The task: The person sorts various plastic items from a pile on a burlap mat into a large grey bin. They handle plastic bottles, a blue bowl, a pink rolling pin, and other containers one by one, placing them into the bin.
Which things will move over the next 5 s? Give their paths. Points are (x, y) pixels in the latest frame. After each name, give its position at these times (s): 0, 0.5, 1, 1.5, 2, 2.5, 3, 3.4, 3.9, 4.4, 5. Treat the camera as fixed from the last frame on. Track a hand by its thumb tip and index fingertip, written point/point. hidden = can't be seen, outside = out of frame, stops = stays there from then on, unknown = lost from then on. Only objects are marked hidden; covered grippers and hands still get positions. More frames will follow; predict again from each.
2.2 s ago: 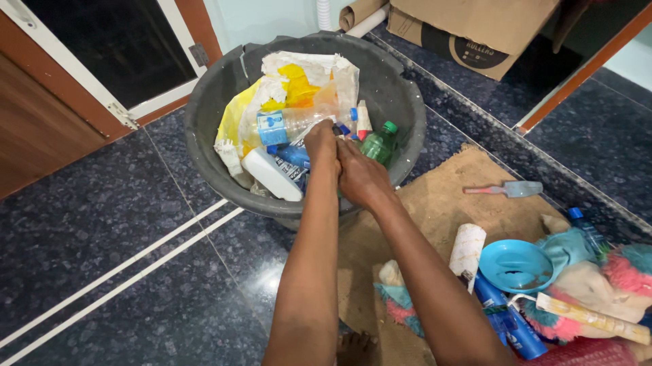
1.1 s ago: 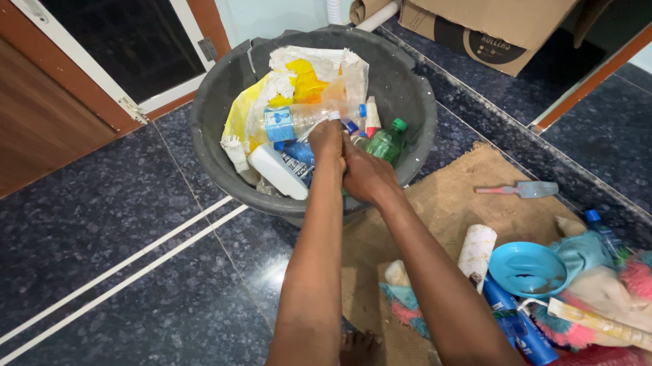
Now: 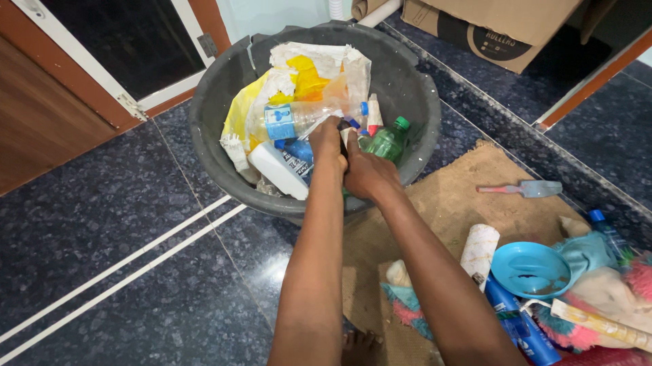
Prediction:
small brown medicine bottle: (345, 138) (351, 107) (354, 105) (345, 116) (336, 127) (328, 138) stops
left hand: (337, 117)/(340, 113) (330, 99)/(343, 92) (328, 99)/(339, 89) (324, 101)/(337, 91) (326, 101)/(339, 92) (360, 89)/(374, 77) (448, 96)/(456, 85) (540, 140)/(545, 135) (651, 224)/(645, 214) outside outside/(643, 289)
right hand: (347, 172)/(356, 128) (342, 165)/(367, 112) (348, 169)/(358, 123) (345, 164)/(355, 125) (356, 164)/(354, 122) (376, 161)/(378, 121) (456, 177)/(457, 134) (515, 215)/(529, 178) (600, 275)/(617, 241) (641, 315)/outside (610, 307)/(617, 289)

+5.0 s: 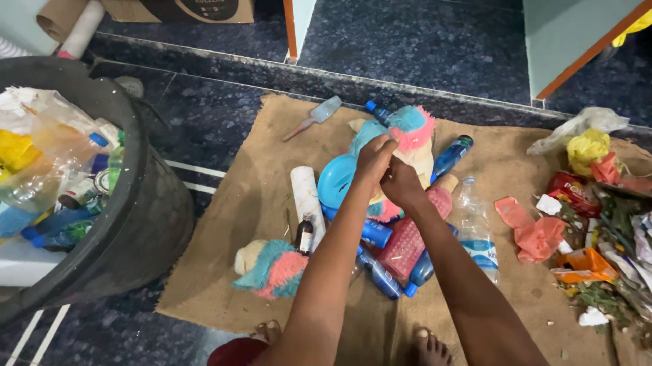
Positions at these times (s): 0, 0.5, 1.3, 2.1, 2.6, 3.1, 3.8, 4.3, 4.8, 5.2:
light blue plastic bowl: (339, 181) (339, 181) (341, 175) (348, 154) (347, 135) (338, 131) (306, 132) (273, 124) (228, 119) (176, 117)
left hand: (398, 140)/(397, 144) (363, 157)/(365, 163) (344, 160)/(347, 170) (327, 155)/(309, 147) (324, 134)/(309, 121) (311, 130)/(299, 117) (277, 128)/(270, 114) (244, 120)/(235, 106) (199, 113)/(196, 98) (150, 109)/(145, 93)
right hand: (381, 173)/(380, 157) (360, 176)/(362, 163) (359, 176)/(366, 165) (380, 161)/(381, 141) (377, 143)/(383, 124) (368, 138)/(374, 120) (343, 138)/(344, 113) (316, 134)/(318, 107) (278, 130)/(277, 98) (239, 125)/(233, 95)

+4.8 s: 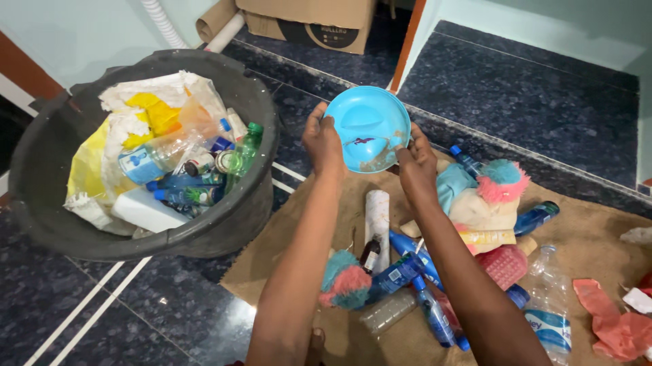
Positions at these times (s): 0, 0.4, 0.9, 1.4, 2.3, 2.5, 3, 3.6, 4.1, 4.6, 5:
light blue plastic bowl: (367, 129) (342, 117) (295, 106) (253, 108) (217, 149) (218, 149) (183, 183) stops
left hand: (330, 118)/(329, 106) (297, 106)/(296, 92) (235, 100)/(241, 90) (190, 114)/(192, 99) (157, 148)/(162, 144) (158, 149)/(163, 144) (160, 145)/(150, 143) (184, 136)/(175, 131) (220, 110)/(214, 104) (289, 98)/(283, 87) (370, 108)/(365, 97)
right hand: (398, 148)/(403, 121) (371, 136)/(371, 110) (317, 125)/(323, 102) (257, 135)/(280, 96) (214, 182)/(214, 134) (218, 178)/(218, 135) (221, 172)/(215, 127) (222, 172)/(217, 125) (252, 168)/(243, 121) (311, 159)/(310, 110) (373, 157)/(379, 112)

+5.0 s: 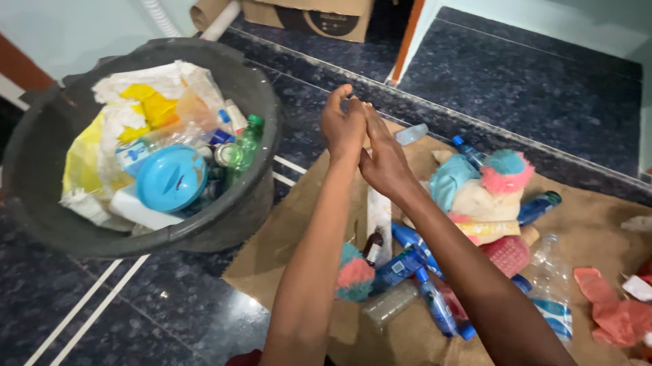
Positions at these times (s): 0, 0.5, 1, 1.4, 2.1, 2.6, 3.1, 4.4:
left hand: (354, 100)/(349, 88) (431, 110)/(431, 99) (475, 129)/(476, 122) (500, 149)/(501, 143) (517, 178)/(512, 170) (531, 196)/(529, 188) (543, 226)/(542, 220) (505, 251)/(490, 234)
right hand: (359, 150)/(363, 104) (429, 155)/(445, 113) (467, 159)/(493, 123) (491, 176)/(519, 141) (512, 196)/(531, 167) (523, 208)/(541, 187) (524, 236)/(534, 222) (486, 267)/(496, 256)

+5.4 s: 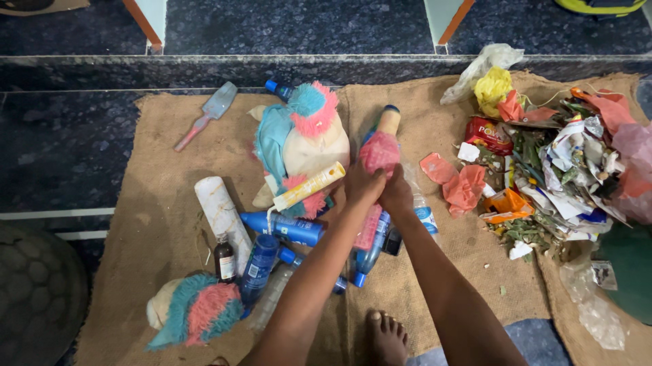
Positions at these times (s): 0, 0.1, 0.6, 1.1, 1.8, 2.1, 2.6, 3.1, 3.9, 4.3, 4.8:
pink textured bottle with beige cap: (375, 178) (378, 170) (387, 151) (383, 118) (348, 111) (329, 108) (301, 110) (266, 113) (189, 133) (134, 151) (78, 170)
left hand: (382, 169)/(365, 159) (384, 165)/(368, 151) (390, 142)/(369, 130) (379, 113)/(362, 99) (337, 104)/(332, 89) (319, 102)/(311, 87) (297, 103)/(287, 81) (269, 107)/(260, 84) (206, 121)/(188, 96) (157, 133)/(140, 105) (110, 146)/(92, 119)
right hand: (373, 182)/(399, 166) (378, 175)/(399, 167) (399, 146)/(411, 140) (392, 115)/(403, 103) (361, 104)/(373, 90) (343, 102)/(355, 90) (319, 103)/(328, 89) (290, 104)/(297, 90) (226, 115)/(232, 94) (180, 128)/(186, 107) (132, 145)/(138, 118)

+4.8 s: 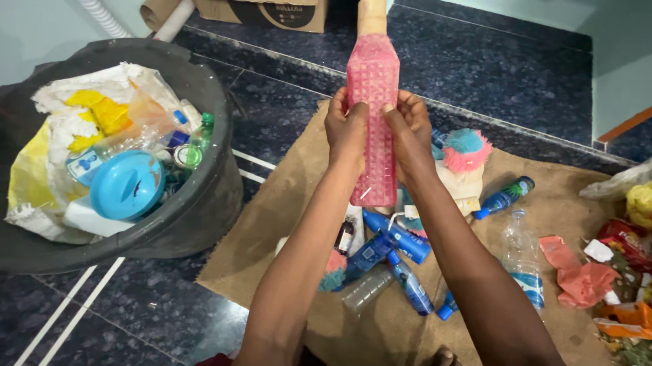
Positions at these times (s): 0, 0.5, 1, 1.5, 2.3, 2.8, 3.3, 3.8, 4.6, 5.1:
pink textured bottle with beige cap: (373, 105) (354, 101) (331, 90) (320, 75) (328, 61) (335, 57) (333, 45) (284, 37) (159, 49) (135, 68)
left hand: (364, 104)/(358, 86) (344, 99)/(337, 82) (322, 90)/(314, 71) (310, 78)/(297, 56) (322, 67)/(303, 37) (343, 69)/(317, 26) (348, 67)/(323, 21) (303, 50)/outside (180, 44)/(139, 4) (158, 63)/(116, 34)
right hand: (386, 107)/(392, 94) (366, 104)/(371, 89) (343, 99)/(349, 78) (332, 91)/(339, 66) (338, 97)/(350, 65) (343, 82)/(352, 57) (350, 73)/(349, 65) (298, 88)/(308, 52) (187, 101)/(188, 64) (173, 94)/(167, 77)

